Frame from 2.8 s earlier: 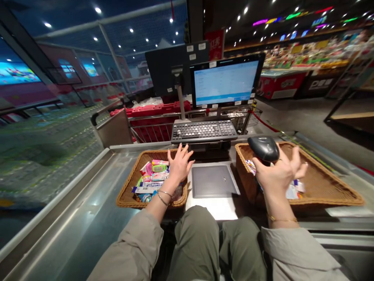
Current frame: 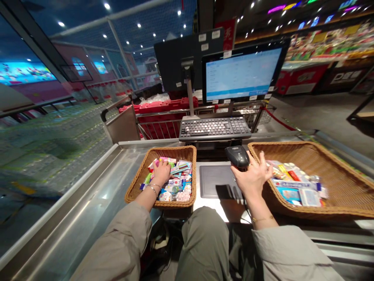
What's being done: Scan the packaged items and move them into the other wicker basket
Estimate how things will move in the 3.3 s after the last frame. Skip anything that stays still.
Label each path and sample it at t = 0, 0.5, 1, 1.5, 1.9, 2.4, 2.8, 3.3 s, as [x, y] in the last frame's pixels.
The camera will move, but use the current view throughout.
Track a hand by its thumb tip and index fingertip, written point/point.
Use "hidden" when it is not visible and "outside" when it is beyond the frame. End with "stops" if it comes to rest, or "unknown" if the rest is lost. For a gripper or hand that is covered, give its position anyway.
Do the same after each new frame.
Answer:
black handheld barcode scanner: [237, 158] [238, 157] [237, 159] [234, 160] [233, 162] [229, 164] stops
slim teal box: [179, 169] [180, 165] [178, 152] [194, 147] [210, 148] [216, 148] stops
left hand: [173, 175]/[171, 169] [171, 169]/[171, 164] [169, 158]/[173, 152] [184, 156]/[185, 147] [200, 156]/[201, 146] [204, 155]/[206, 145] stops
right hand: [232, 163]/[241, 154] [234, 163]/[240, 156] [234, 165]/[238, 162] [234, 168]/[237, 167] [233, 170]/[235, 168] [231, 172]/[232, 171] stops

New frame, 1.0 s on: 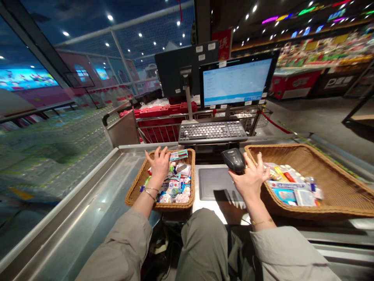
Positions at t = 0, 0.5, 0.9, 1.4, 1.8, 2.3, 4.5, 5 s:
black handheld barcode scanner: [234, 161] [231, 162] [230, 163] [226, 166] [225, 166] [226, 167] hidden [295, 155]
slim teal box: [177, 155] [194, 150] [209, 151] [214, 151] [215, 151] [216, 150] [281, 176] [281, 176]
left hand: [169, 160]/[172, 154] [183, 158]/[184, 150] [198, 158]/[199, 149] [202, 158]/[204, 148] [203, 157]/[205, 148] [204, 156]/[206, 147] [265, 168]/[268, 154] [210, 160]/[210, 149]
right hand: [231, 167]/[235, 163] [231, 170]/[233, 169] [230, 172]/[232, 169] [228, 173]/[230, 172] stops

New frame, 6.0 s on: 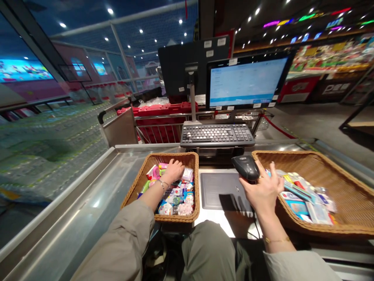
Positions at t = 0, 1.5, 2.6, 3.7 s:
black handheld barcode scanner: [246, 168] [242, 171] [234, 174] [235, 174]
small pale lilac rectangular pack: [187, 174] [184, 161] [212, 154] [217, 153]
left hand: [181, 176]/[183, 170] [180, 168]/[182, 154] [208, 162]/[207, 146] [212, 162]/[212, 145]
right hand: [241, 174]/[248, 165] [239, 178]/[243, 173] [234, 182]/[237, 181] [236, 183]/[238, 181]

